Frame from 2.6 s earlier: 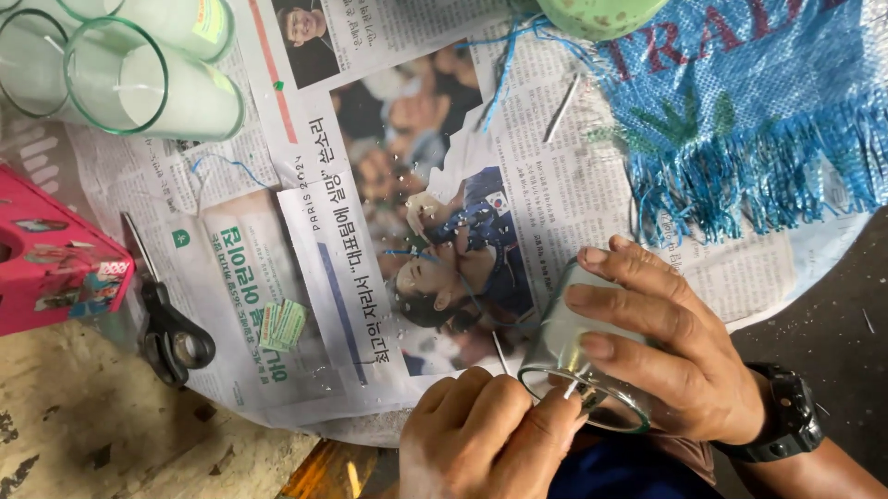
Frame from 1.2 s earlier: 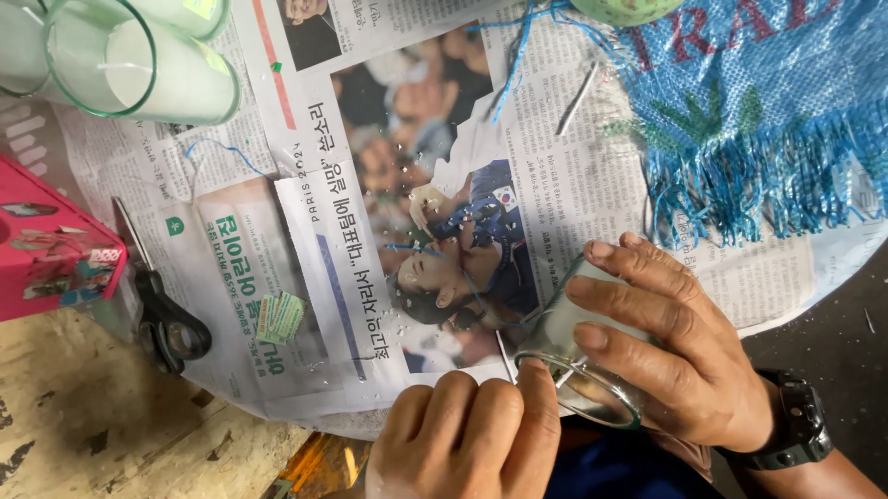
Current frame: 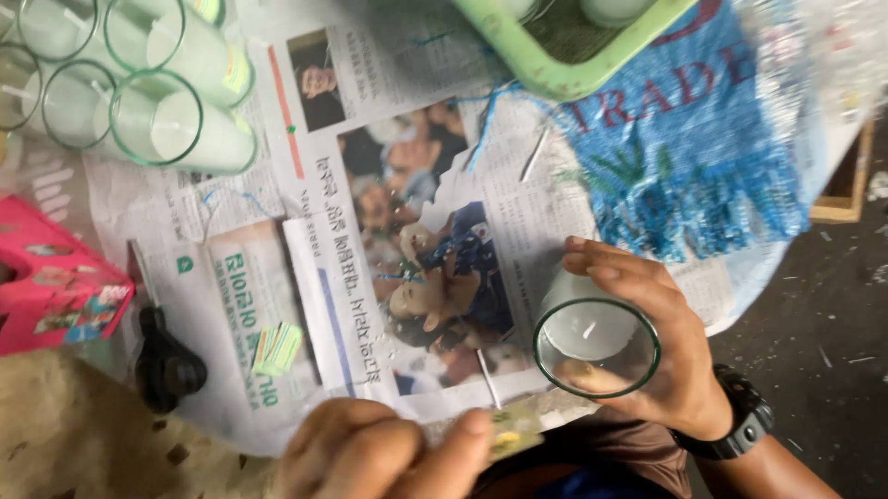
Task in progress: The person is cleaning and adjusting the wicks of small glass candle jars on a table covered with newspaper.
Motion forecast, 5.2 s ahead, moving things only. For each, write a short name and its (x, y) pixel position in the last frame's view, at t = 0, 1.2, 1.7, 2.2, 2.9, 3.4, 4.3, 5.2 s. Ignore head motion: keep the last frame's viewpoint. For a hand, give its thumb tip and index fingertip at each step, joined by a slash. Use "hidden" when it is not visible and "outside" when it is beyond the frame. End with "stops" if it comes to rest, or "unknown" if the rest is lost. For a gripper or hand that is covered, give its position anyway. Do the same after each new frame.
glass jar with white candle: (594, 330) (767, 217) outside (292, 34) stops
glass jar with white candle: hidden outside outside outside outside (593, 254) (639, 245) (613, 325)
small metal razor blade: (511, 428) (341, 328) (266, 317) (292, 316) (319, 307) (344, 271) hidden hidden
left hand: (477, 431)/(485, 423) (318, 334)/(325, 320) (241, 334)/(254, 321) (271, 332)/(281, 319) (296, 321)/(303, 314) (321, 287)/(323, 276) (303, 88)/(303, 106) (378, 156)/(378, 177)
right hand: (560, 373)/(597, 278) (691, 327)/(778, 105) (248, 52)/outside outside outside (666, 212)/(543, 192) (691, 264)/(621, 190) (586, 379)/(601, 257)

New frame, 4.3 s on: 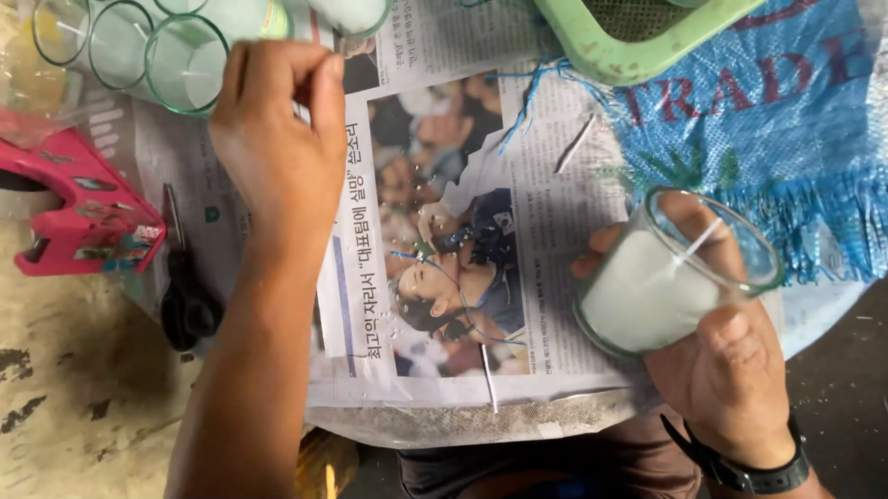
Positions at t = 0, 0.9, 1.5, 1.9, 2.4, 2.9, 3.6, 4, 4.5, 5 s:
glass jar with white candle: (670, 274) (621, 361) (579, 330) (549, 341) (543, 338) (550, 340) (543, 335) (542, 337) (534, 340) (531, 338)
small metal razor blade: hidden hidden (455, 413) (502, 392) (519, 388) (516, 380) (514, 380) (511, 384) (489, 379) (472, 368)
left hand: (322, 56)/(320, 76) (383, 141)/(380, 165) (405, 430)/(421, 408) (473, 382)/(479, 384) (489, 380)/(499, 399) (493, 376)/(493, 400) (505, 390)/(491, 398) (506, 397)/(495, 398) (488, 377)/(472, 386) (454, 357)/(446, 396)
right hand: (723, 316)/(661, 207) (578, 417)/(620, 284) (533, 378)/(585, 267) (534, 389)/(563, 321) (557, 352)/(548, 336) (567, 366)/(555, 341) (567, 362)/(550, 337) (561, 372)/(553, 335) (565, 374)/(549, 342) (544, 365)/(541, 334)

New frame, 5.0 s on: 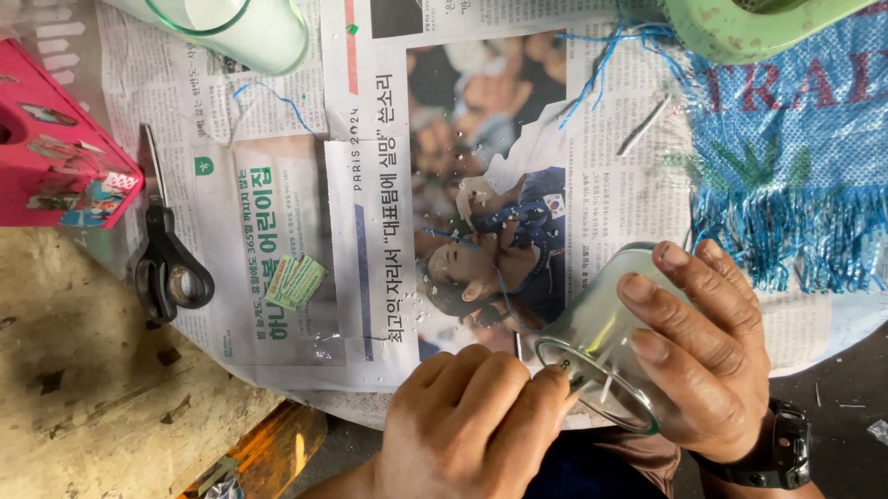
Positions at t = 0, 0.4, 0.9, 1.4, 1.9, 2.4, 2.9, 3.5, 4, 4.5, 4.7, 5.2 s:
glass jar with white candle: (613, 338) (610, 338) (612, 340) (612, 342) (617, 339) (612, 339) (609, 337) (598, 334) (678, 317) (787, 397) (751, 400) (733, 395)
small metal razor blade: (572, 374) (570, 374) (571, 372) (573, 380) (595, 396) (591, 392) hidden hidden hidden hidden hidden (472, 250)
left hand: (553, 361)/(534, 403) (563, 369)/(545, 385) (552, 363)/(541, 390) (535, 361)/(536, 393) (581, 382)/(564, 403) (562, 372)/(560, 391) (550, 373)/(558, 386) (533, 384)/(542, 372) unknown
right hand: (623, 368)/(645, 338) (631, 364)/(638, 337) (613, 399)/(641, 337) (618, 408)/(646, 338) (633, 392)/(654, 336) (631, 408)/(644, 332) (616, 387)/(635, 324) (591, 360)/(613, 329) (662, 404)/(622, 327) (801, 431)/(745, 389) (707, 442)/(785, 325) outside/(715, 281)

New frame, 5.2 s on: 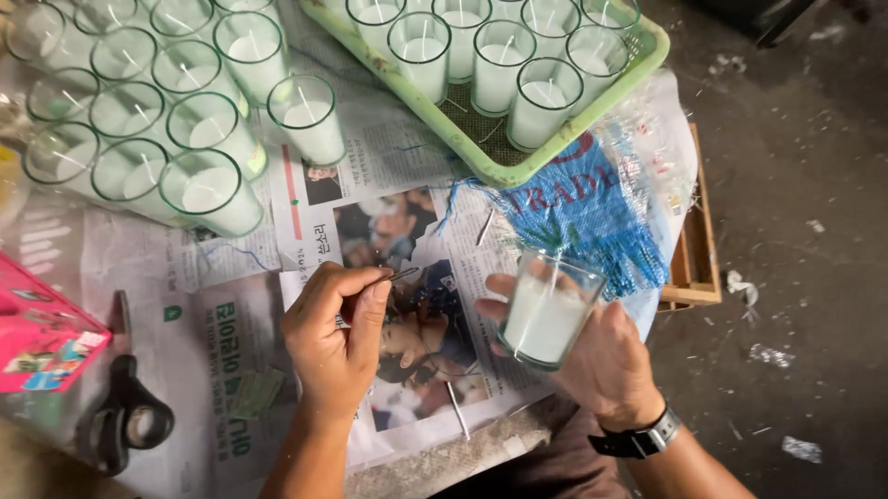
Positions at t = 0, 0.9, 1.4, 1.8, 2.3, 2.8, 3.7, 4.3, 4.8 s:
glass jar with white candle: (547, 309) (561, 326) (548, 330) (546, 321) (515, 345) (519, 344) (515, 343) (517, 338) (508, 343)
small metal razor blade: (402, 274) (497, 342) (555, 384) (529, 348) (514, 380) (499, 371) (495, 364) (503, 381) (491, 359)
left hand: (380, 282)/(382, 280) (414, 332)/(418, 319) (546, 394)/(536, 389) (524, 364)/(516, 354) (502, 380)/(497, 391) (491, 374)/(483, 384) (490, 366)/(479, 382) (498, 394)/(490, 383) (483, 361)/(473, 372)
right hand: (616, 310)/(527, 266) (587, 339)/(534, 280) (515, 365)/(556, 286) (524, 365)/(552, 286) (509, 372)/(522, 334) (526, 363)/(517, 345) (515, 363)/(509, 348) (519, 365)/(526, 332) (523, 359)/(509, 341)

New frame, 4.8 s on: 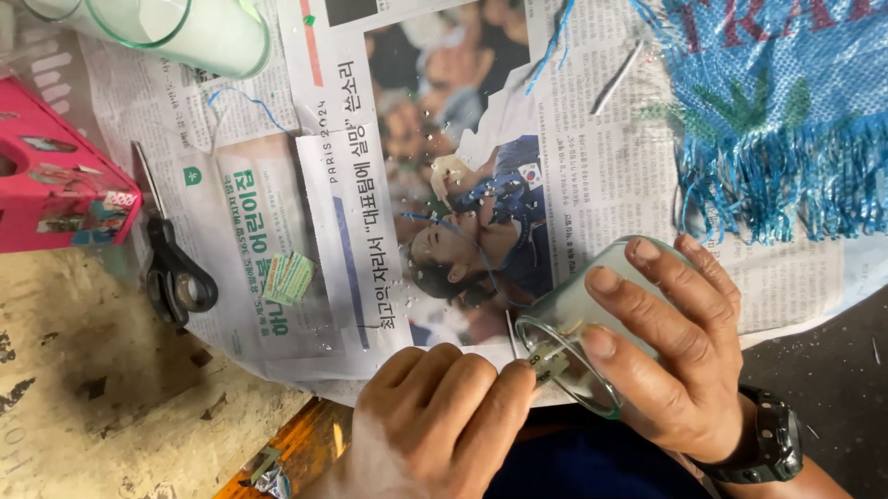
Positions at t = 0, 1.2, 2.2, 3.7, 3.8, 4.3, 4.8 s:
glass jar with white candle: (590, 327) (579, 330) (577, 332) (707, 385) (749, 404) outside (790, 402)
small metal razor blade: (549, 366) (538, 378) (555, 379) (430, 320) (425, 312) (414, 281) (400, 299)
left hand: (534, 372)/(516, 375) (521, 377)/(487, 409) (509, 371)/(520, 388) (376, 330)/(393, 317) (386, 322)/(395, 310) (381, 298)/(388, 264) (398, 294)/(412, 288)
right hand: (610, 354)/(591, 333) (583, 366)/(588, 336) (576, 366)/(593, 332) (639, 467)/(758, 285) outside/(779, 275) outside/(876, 286) unknown

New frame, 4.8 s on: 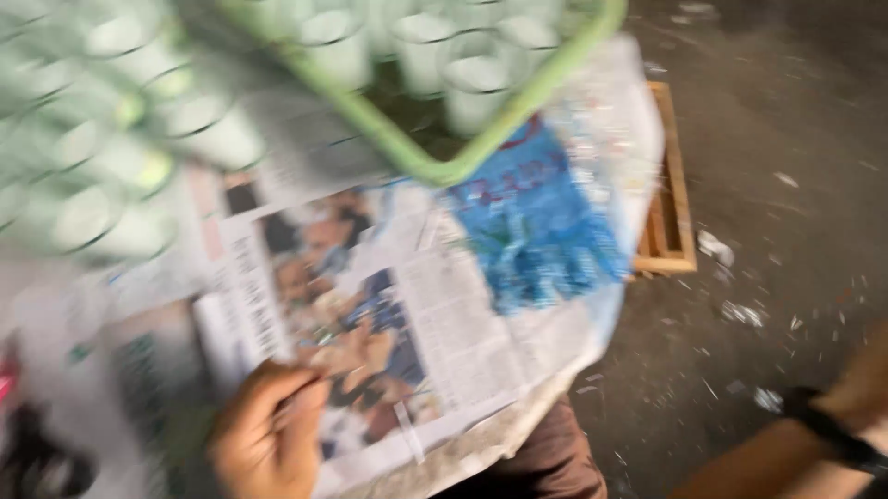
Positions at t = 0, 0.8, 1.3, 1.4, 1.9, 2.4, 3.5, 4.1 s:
glass jar with white candle: (534, 364) (444, 339) (336, 254) (284, 266) (197, 196) stops
glass jar with white candle: (333, 46) (333, 46) (333, 46) (333, 46) (333, 46) (328, 34) (471, 372) outside
small metal razor blade: (313, 394) (289, 416) (220, 448) (208, 449) (212, 422) (229, 406) (296, 420) outside
left hand: (312, 384)/(323, 381) (250, 433)/(274, 416) (179, 475)/(211, 447) (170, 476)/(201, 450) (175, 452)/(198, 432) (190, 433)/(221, 413) (259, 442)/(265, 422) outside
right hand: outside/(872, 277) (422, 388)/(429, 283) (348, 294)/(336, 173) (277, 336)/(266, 213) (206, 233)/(204, 128) (327, 72)/(352, 59) (518, 340)/(440, 319) (527, 492)/(473, 405)

